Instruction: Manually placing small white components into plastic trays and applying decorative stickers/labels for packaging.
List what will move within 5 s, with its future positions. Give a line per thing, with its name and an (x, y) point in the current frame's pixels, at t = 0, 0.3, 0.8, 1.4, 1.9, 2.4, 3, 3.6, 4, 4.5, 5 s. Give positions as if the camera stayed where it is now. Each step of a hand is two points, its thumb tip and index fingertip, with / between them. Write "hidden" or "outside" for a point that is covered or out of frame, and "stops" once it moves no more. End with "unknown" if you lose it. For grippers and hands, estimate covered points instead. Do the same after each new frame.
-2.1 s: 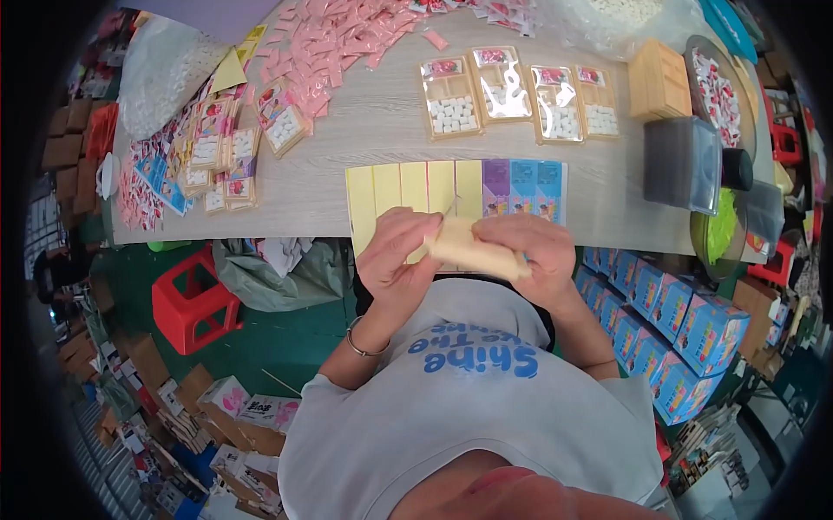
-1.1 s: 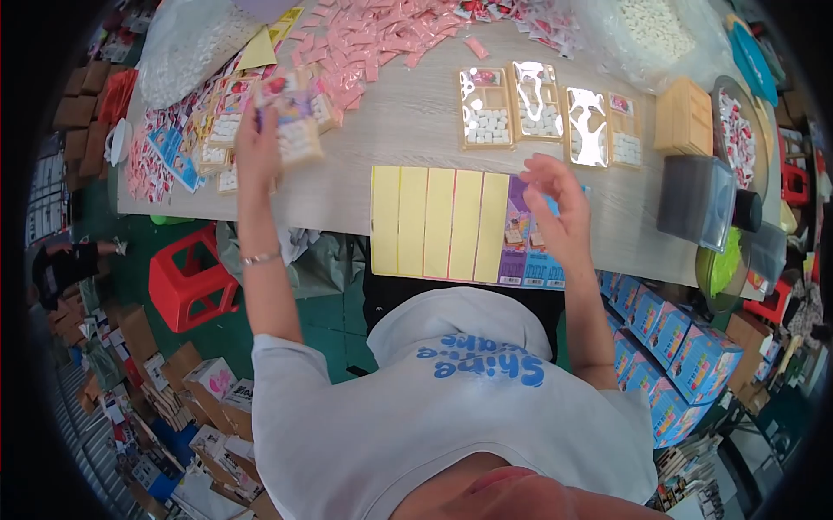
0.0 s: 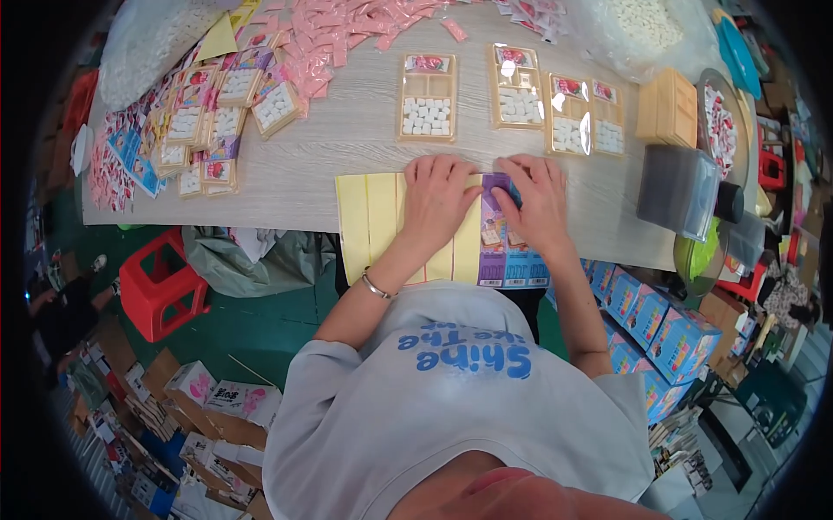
yellow sticker backing sheet: (449, 229) (449, 228) (444, 226) (444, 226) (445, 231) (446, 232) (446, 229) (447, 218) (441, 212) stops
purple label strip: (493, 231) (493, 231) (493, 231) (496, 245) (498, 248) (498, 250) (496, 247) (501, 198) (439, 79) stops
left hand: (479, 191)/(475, 172) (476, 181)/(473, 174) (466, 166)/(464, 164) (467, 165)/(465, 163) (478, 187)/(480, 176) (472, 176)/(471, 178) (477, 173)/(476, 175) (471, 267)/(487, 200) (418, 83)/(407, 89) (417, 90)/(394, 97) (426, 91)/(410, 81)
right hand: (498, 189)/(503, 175) (500, 185)/(499, 173) (496, 181)/(486, 164) (496, 192)/(487, 177) (503, 181)/(507, 180) (500, 185)/(496, 170) (496, 194)/(495, 185) (538, 184)/(562, 168) (472, 91)/(499, 67) (461, 89)/(487, 64) (472, 92)/(493, 69)

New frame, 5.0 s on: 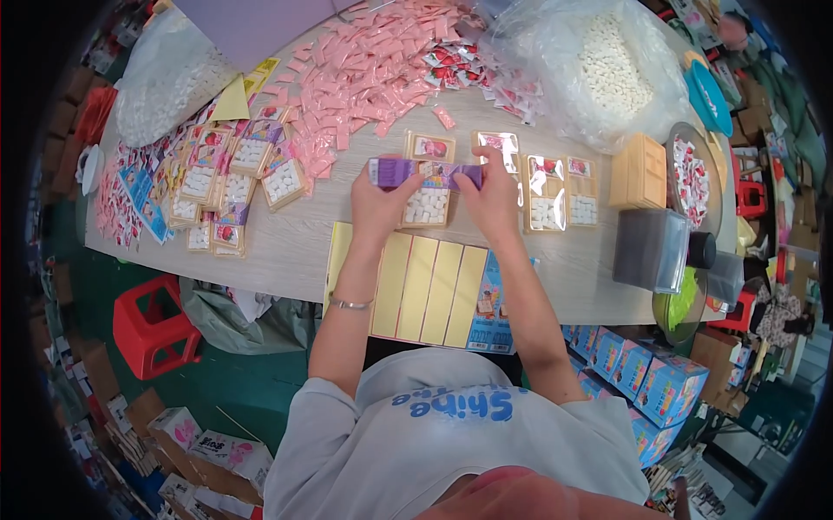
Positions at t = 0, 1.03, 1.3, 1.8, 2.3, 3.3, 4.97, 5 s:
beige plastic tray of white pieces: (427, 181) (488, 268) (469, 341) (404, 274) (255, 176) stops
beige plastic tray of white pieces: (501, 164) (501, 164) (501, 164) (501, 164) (469, 168) stops
yellow sticker backing sheet: (428, 290) (428, 290) (428, 290) (428, 290) (428, 290) (431, 295) (423, 307) (423, 307)
purple label strip: (428, 174) (465, 276) (467, 334) (401, 284) (262, 171) stops
left hand: (418, 177)/(403, 167) (429, 294)/(405, 279) (453, 337)/(457, 334) (389, 277)/(389, 248) (418, 240)/(411, 215) (476, 252)/(473, 252) (462, 260)/(460, 259) (462, 260)/(460, 259)
right hand: (459, 177)/(477, 154) (499, 288)/(496, 269) (479, 350)/(487, 339) (470, 318)/(468, 277) (483, 213)/(475, 188) (498, 259)/(501, 254) stops

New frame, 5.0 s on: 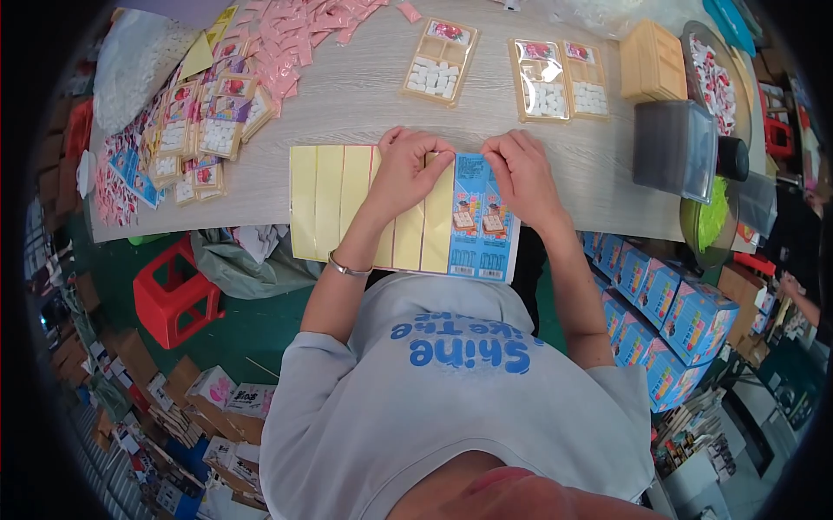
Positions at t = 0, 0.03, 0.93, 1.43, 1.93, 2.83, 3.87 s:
yellow sticker backing sheet: (404, 212) (403, 212) (417, 203) (423, 206) (412, 217) (404, 306) (385, 346)
blue label strip: (466, 217) (466, 217) (471, 202) (474, 206) (467, 211) (449, 337) (433, 366)
blue label strip: (495, 220) (495, 220) (500, 203) (500, 206) (494, 205) (485, 316) (477, 333)
left hand: (449, 158)/(447, 158) (449, 158)/(447, 158) (444, 145)/(442, 146) (438, 142)/(440, 143) (438, 147)/(442, 148) (431, 219)/(431, 166) (459, 195)/(429, 191)
right hand: (488, 158)/(486, 151) (488, 159)/(487, 151) (519, 181)/(527, 176) (510, 175)/(519, 179) (501, 167)/(510, 166) (479, 271)/(455, 239) (452, 316)/(430, 257)

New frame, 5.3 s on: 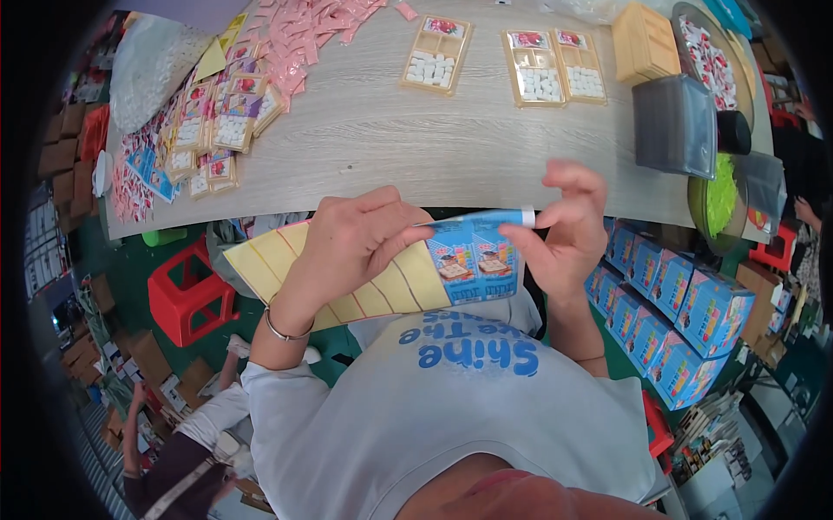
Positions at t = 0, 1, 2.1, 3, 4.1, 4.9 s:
beige plastic tray of white pieces: (436, 55) (436, 55) (436, 55) (436, 55) (453, 113) (461, 179)
yellow sticker backing sheet: (384, 269) (406, 204) (406, 187) (399, 180) stops
blue label strip: (454, 263) (470, 191) (457, 122) (445, 47) (436, 112) (442, 136)
blue label strip: (495, 259) (503, 211) (500, 176) stops
left hand: (426, 235)/(421, 222) (440, 146)/(437, 145) (459, 128)/(442, 100) (426, 43)/(410, 52) (425, 109)/(434, 88) (429, 169)/(420, 147)
right hand: (504, 212)/(527, 189) (479, 151)/(462, 128) (516, 107)/(542, 97) (468, 54)/(500, 33) (475, 99)/(471, 87) (464, 183)/(472, 163)

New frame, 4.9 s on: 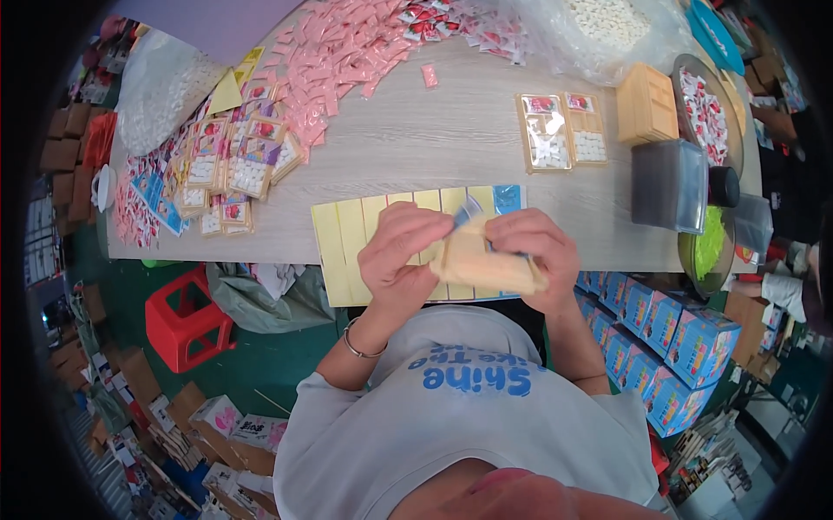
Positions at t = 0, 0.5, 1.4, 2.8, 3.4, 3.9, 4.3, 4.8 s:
beige plastic tray of white pieces: (484, 257) (417, 259) (227, 165) stops
beige plastic tray of white pieces: (544, 131) (544, 131) (544, 131) (544, 131) (484, 119) (490, 160) (470, 223) (479, 271)
blue label strip: (466, 214) (357, 184) (228, 158) stops
blue label strip: (508, 204) (508, 204) (504, 240) (490, 97) (496, 96) (487, 142) (468, 221) (445, 245)
left hand: (455, 247)/(450, 229) (414, 252)/(410, 235) (492, 210)/(487, 195) (469, 102)/(455, 109) (476, 110)/(453, 115) (464, 156)/(462, 141) (445, 224)/(443, 196) (439, 270)/(427, 252)
right hand: (486, 261)/(495, 244) (490, 258)/(494, 225) (506, 210)/(502, 195) (517, 108)/(532, 101) (504, 113)/(530, 105) (519, 150)/(520, 131) (491, 221)/(481, 201) (479, 279)/(481, 261)

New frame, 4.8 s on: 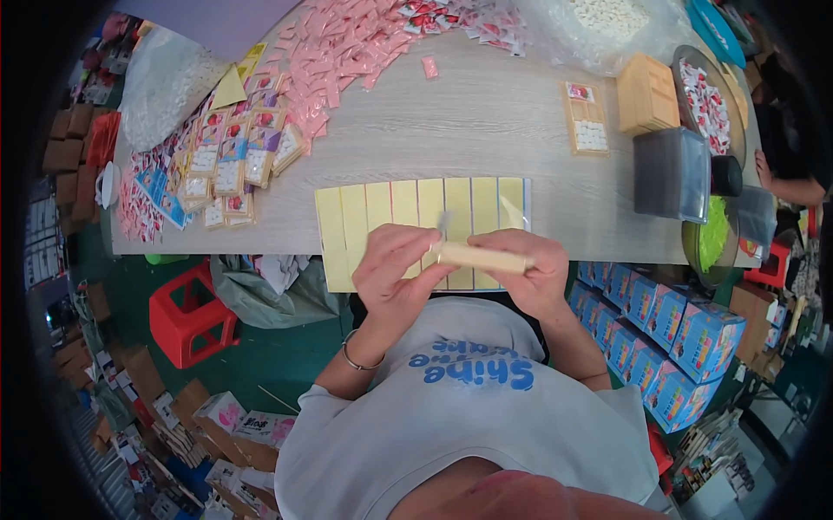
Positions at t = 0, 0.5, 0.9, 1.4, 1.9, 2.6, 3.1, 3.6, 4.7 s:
beige plastic tray of white pieces: (482, 257) (470, 292) (224, 152) (204, 162) stops
yellow sticker backing sheet: (423, 227) (423, 227) (423, 227) (423, 232) (452, 276) (356, 346) hidden hidden hidden
blue label strip: (444, 222) (273, 161) (217, 144) (206, 137) (206, 137) hidden hidden hidden hidden
blue and purple sticker sheet: (160, 196) (160, 196) (160, 196) (160, 196) (160, 196) (160, 196) (160, 196) (160, 196) (175, 164)
left hand: (441, 256)/(428, 236) (465, 297)/(464, 278) (221, 134)/(215, 123) (323, 176)/(303, 136) (359, 299)/(345, 295) (333, 336)/(329, 337) (316, 180)/(326, 170) (220, 278)/(224, 271) (129, 154)/(132, 157)
right hand: (481, 265)/(483, 247) (472, 291)/(475, 281) (539, 227)/(543, 208) (487, 220)/(492, 181) (562, 249)/(568, 257) (457, 249)/(454, 226) (457, 248)/(459, 224) (455, 250)/(463, 224) (452, 253)/(461, 230)

